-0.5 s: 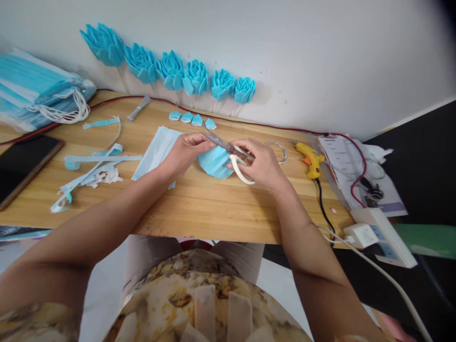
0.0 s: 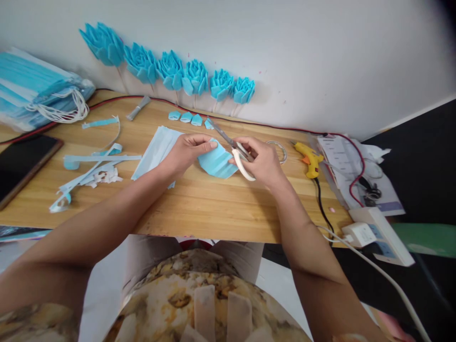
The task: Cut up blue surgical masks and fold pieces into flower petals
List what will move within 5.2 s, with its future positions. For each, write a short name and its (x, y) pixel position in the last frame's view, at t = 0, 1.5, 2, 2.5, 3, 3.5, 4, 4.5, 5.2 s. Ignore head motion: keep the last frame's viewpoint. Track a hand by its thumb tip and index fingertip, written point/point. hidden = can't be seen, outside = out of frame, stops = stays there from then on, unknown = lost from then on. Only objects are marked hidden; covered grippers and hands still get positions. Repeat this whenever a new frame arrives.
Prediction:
blue surgical mask piece: (216, 161) (223, 150) (225, 146) (225, 145) (224, 142) (223, 140) (225, 141) (226, 141) (226, 152)
white-handled scissors: (237, 152) (245, 162) stops
left hand: (222, 144)/(216, 147) (213, 133)/(208, 140) (208, 134)/(206, 137) (213, 136)/(208, 134) (212, 132)/(207, 138) (210, 130)/(207, 136) (212, 135)/(207, 141) (213, 133)/(208, 138) (225, 146)/(219, 149)
right hand: (227, 159)/(230, 144) (240, 145)/(241, 146) (239, 142)/(241, 129) (238, 142)/(242, 128) (238, 143)/(244, 126) (241, 141)/(248, 134) (240, 141)/(241, 133) (242, 138)/(245, 144) (239, 139)/(243, 153)

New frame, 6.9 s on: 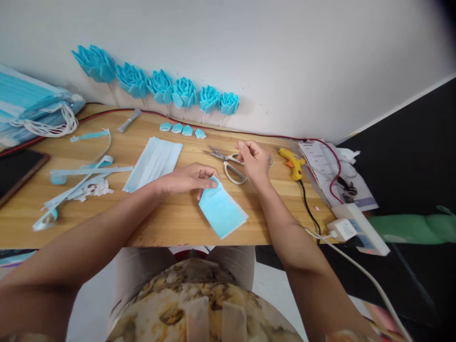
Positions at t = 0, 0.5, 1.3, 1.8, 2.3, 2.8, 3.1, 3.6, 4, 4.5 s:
blue surgical mask piece: (222, 209) (217, 214) (217, 156) (218, 155) (217, 155) (219, 154) (219, 154) (216, 156) (218, 157) (215, 165)
left hand: (223, 189)/(215, 190) (220, 197)/(213, 198) (206, 148)/(201, 152) (209, 146)/(201, 150) (207, 146)/(201, 149) (208, 145)/(201, 148) (208, 144)/(201, 148) (207, 144)/(200, 148) (211, 148)/(204, 146) (221, 173)/(214, 162)
right hand: (239, 141)/(236, 150) (231, 156)/(227, 158) (239, 143)/(229, 161) (233, 145)/(238, 163) (234, 144)/(237, 162) (236, 144)/(239, 162) (238, 144)/(237, 161) (234, 147)/(232, 158) (234, 148)/(233, 160) (224, 154)/(222, 163)

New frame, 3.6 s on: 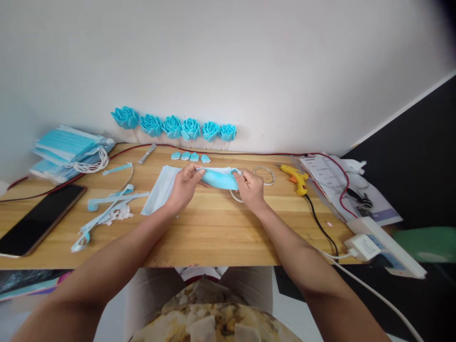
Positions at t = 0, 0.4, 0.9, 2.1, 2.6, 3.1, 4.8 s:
blue surgical mask piece: (219, 179) (221, 179) (219, 186) (211, 176) (211, 176) (221, 167) (216, 169)
left hand: (210, 170)/(205, 173) (213, 173)/(209, 170) (224, 193)/(219, 183) (219, 187)/(209, 188) (219, 187)/(208, 188) (215, 179)/(203, 183) (214, 175)/(221, 191)
right hand: (234, 170)/(233, 179) (235, 170)/(235, 181) (226, 176)/(225, 185) (220, 177)/(224, 193) (222, 180)/(225, 193) (229, 171)/(227, 185) (217, 184)/(215, 195)

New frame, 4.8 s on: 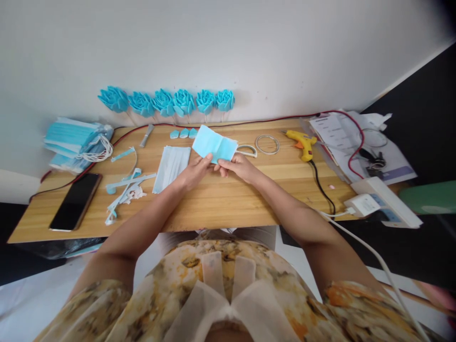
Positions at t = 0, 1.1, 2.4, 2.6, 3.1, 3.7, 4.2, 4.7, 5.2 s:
blue surgical mask piece: (214, 145) (214, 140) (215, 148) (215, 146) (215, 146) (214, 145) (225, 151) (217, 169) (212, 155)
left hand: (212, 152)/(221, 166) (197, 139)/(204, 146) (202, 144)/(199, 150) (204, 146)/(200, 146) (204, 149)/(197, 151) (201, 147)/(198, 144) (212, 152)/(206, 161) (216, 159)/(217, 150) (205, 148)/(202, 153)
right hand: (216, 160)/(216, 170) (224, 149)/(221, 164) (227, 145)/(240, 156) (230, 146)/(228, 148) (237, 148)/(229, 151) (232, 146)/(230, 146) (245, 132)/(245, 145) (222, 152)/(220, 156) (211, 168)/(211, 157)

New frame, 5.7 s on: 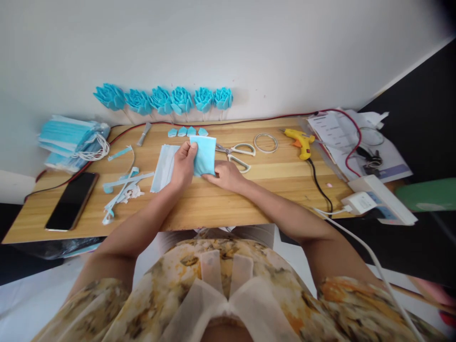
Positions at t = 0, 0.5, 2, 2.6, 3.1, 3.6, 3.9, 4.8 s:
blue surgical mask piece: (204, 155) (215, 169) (211, 159) (198, 155) (204, 160) (210, 170) (211, 172) (209, 161)
left hand: (197, 141)/(196, 152) (215, 153)/(211, 161) (210, 151)/(210, 156) (193, 139)/(196, 149) (198, 142)/(196, 155) (212, 151)/(208, 161) (216, 155)/(210, 164) (211, 152)/(211, 152)
right hand: (202, 175)/(212, 178) (230, 143)/(220, 155) (216, 158)/(213, 151) (204, 173)/(214, 177) (204, 161)/(216, 172) (216, 150)/(213, 149) (215, 152)/(218, 158) (214, 157)/(211, 146)

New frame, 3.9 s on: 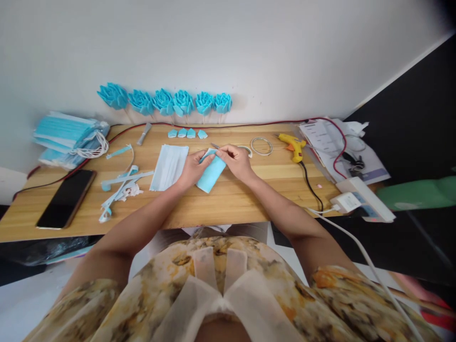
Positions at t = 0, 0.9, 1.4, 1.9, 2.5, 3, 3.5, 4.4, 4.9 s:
blue surgical mask piece: (211, 171) (209, 161) (194, 154) (193, 149) (192, 152) (183, 148) (182, 145) (166, 139) (170, 140)
white-handled scissors: (239, 150) (239, 150) (239, 150) (239, 150) (239, 150) (231, 154) (224, 147) (203, 172) (202, 174)
left hand: (217, 154)/(210, 163) (212, 151)/(211, 152) (190, 135)/(191, 148) (183, 132)/(189, 141) unknown
right hand: (215, 152)/(217, 158) (214, 156)/(211, 146) (200, 174)/(208, 179) (205, 160)/(209, 160) (194, 175)/(198, 179) (232, 162)/(231, 154) (219, 146)/(213, 148) (210, 170)/(203, 183) (208, 171)/(201, 184)

